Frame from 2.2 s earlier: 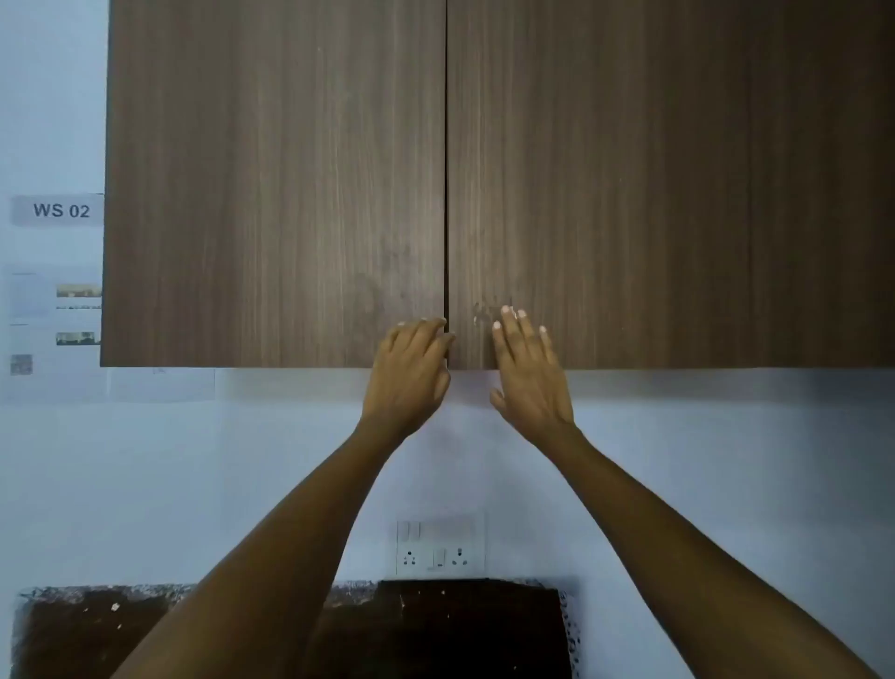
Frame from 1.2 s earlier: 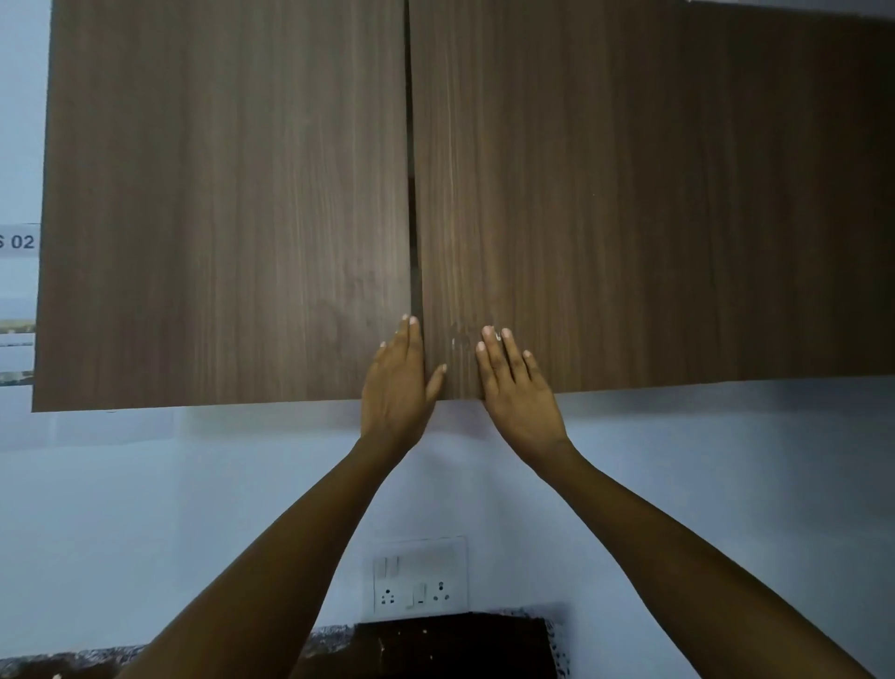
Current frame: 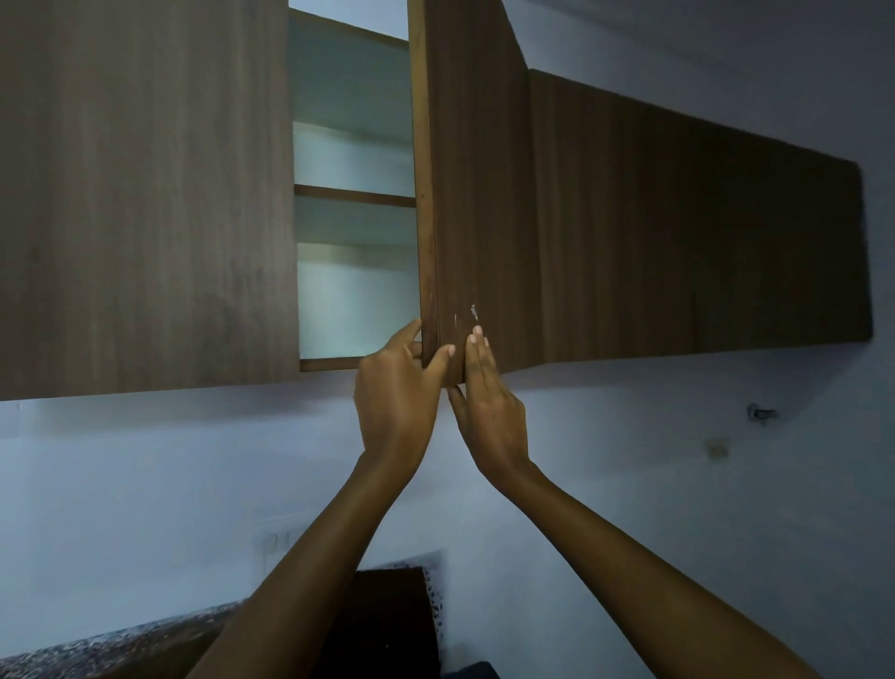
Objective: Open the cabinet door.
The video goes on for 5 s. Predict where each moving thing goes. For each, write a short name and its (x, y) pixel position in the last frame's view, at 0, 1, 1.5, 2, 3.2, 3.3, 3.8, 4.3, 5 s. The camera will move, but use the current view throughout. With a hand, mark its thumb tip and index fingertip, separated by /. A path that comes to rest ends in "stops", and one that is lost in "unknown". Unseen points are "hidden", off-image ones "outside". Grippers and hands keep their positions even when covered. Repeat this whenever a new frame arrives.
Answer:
wooden cabinet door: (478, 196) hidden hidden (578, 215) (578, 215) (578, 215) hidden hidden hidden
wooden cabinet door: (147, 196) (147, 196) (147, 196) (147, 196) (102, 224) (105, 225) (113, 229) (111, 209) outside

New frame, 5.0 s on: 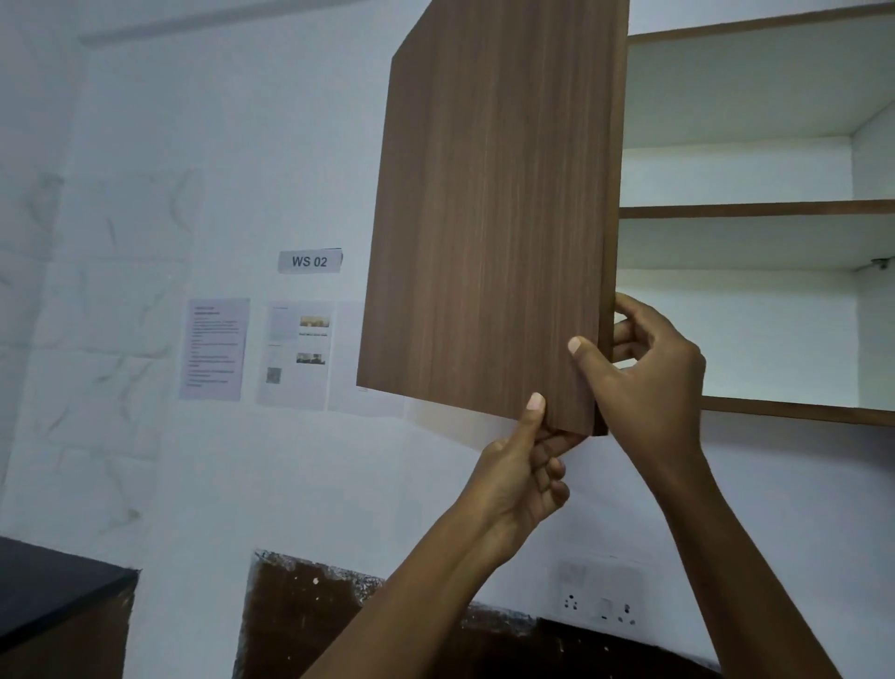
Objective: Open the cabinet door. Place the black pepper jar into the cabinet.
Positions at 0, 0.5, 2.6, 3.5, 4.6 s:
wooden cabinet door: (496, 210) (348, 198) hidden hidden hidden
left hand: (544, 396)/(573, 421) (365, 384)/(382, 426) outside outside outside
right hand: (574, 332)/(597, 290) (359, 294)/(388, 254) outside outside outside

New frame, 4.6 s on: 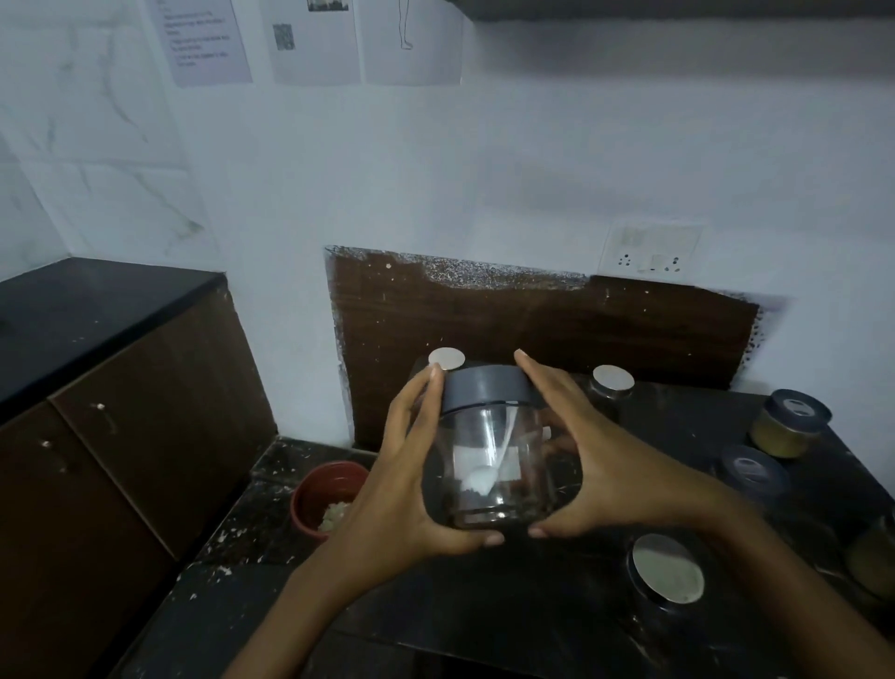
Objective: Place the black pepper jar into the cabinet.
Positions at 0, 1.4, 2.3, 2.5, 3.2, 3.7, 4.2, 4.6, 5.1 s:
black pepper jar with grey lid: (492, 448) (492, 465) (507, 491) (504, 481) (616, 43) outside outside outside outside
left hand: (510, 536)/(436, 361) (499, 556)/(440, 379) (513, 589)/(461, 397) (510, 577)/(462, 387) (551, 244)/(552, 27) outside outside outside outside
right hand: (527, 540)/(520, 350) (534, 554)/(514, 369) (544, 588)/(515, 386) (542, 580)/(512, 380) (594, 237)/(604, 33) outside outside outside outside

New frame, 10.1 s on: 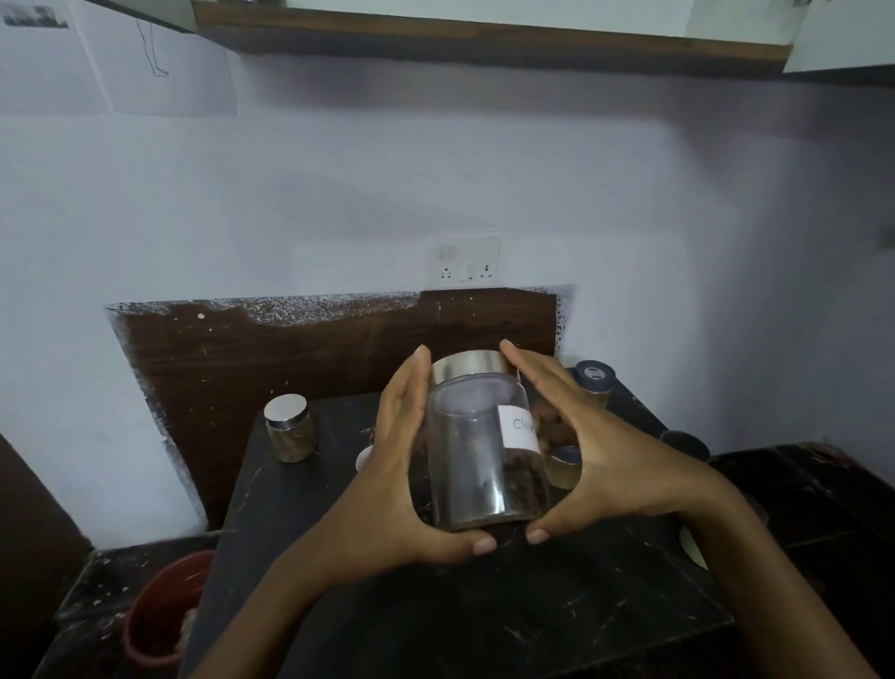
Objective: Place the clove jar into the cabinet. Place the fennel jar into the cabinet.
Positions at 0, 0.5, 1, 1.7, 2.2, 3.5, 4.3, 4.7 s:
clove jar with silver lid: (484, 440) (480, 431) (475, 366) outside outside outside stops
left hand: (500, 544)/(425, 347) (486, 535)/(431, 342) (472, 458)/(436, 278) (395, 63)/outside (305, 11)/outside (302, 67)/outside (465, 326)/(467, 314) (566, 424)/(574, 409)
right hand: (522, 535)/(501, 341) (519, 531)/(499, 340) (506, 461)/(496, 268) (416, 70)/outside (345, 8)/outside (339, 7)/outside (471, 323)/(466, 307) (579, 424)/(571, 409)

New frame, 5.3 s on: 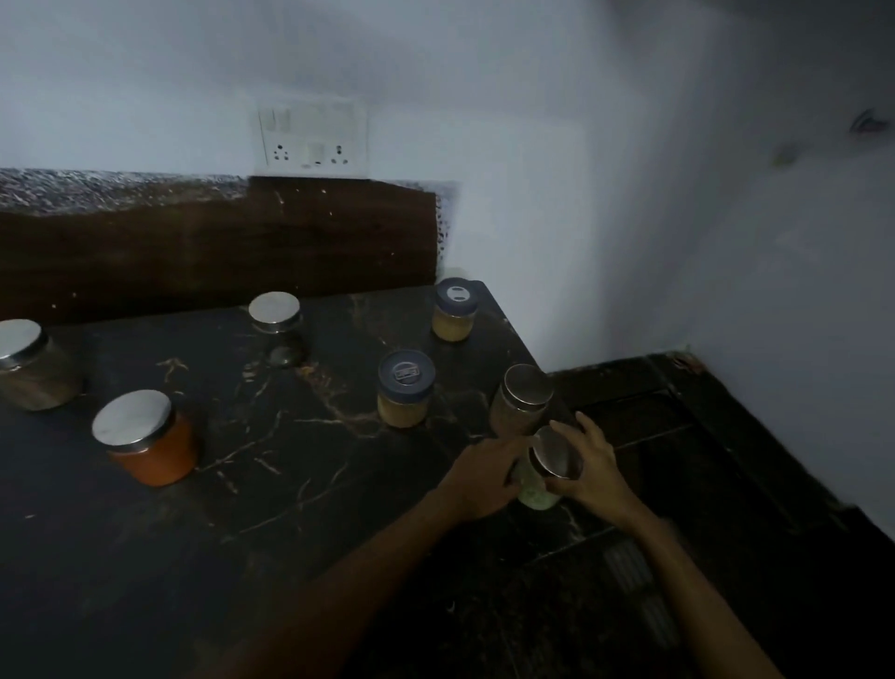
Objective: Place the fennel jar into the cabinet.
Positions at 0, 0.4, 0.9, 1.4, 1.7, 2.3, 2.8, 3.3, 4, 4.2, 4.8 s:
fennel jar with silver lid: (545, 470) (555, 466) (505, 351) (249, 224) (124, 169) (24, 177) (53, 194) (7, 183) hidden hidden hidden
left hand: (525, 476)/(535, 435) (529, 484)/(548, 440) (497, 383)/(484, 261) (372, 377)/(326, 161) (290, 350)/(202, 121) (269, 380)/(192, 125) (253, 383)/(179, 135) (246, 380)/(157, 130) (10, 360)/outside outside unknown
right hand: (542, 485)/(549, 422) (563, 457)/(579, 431) (505, 303)/(494, 266) (332, 161)/(308, 180) (326, 387)/(313, 125) (283, 389)/(260, 110) (287, 386)/(264, 131) (270, 392)/(244, 122) (98, 376)/outside outside unknown

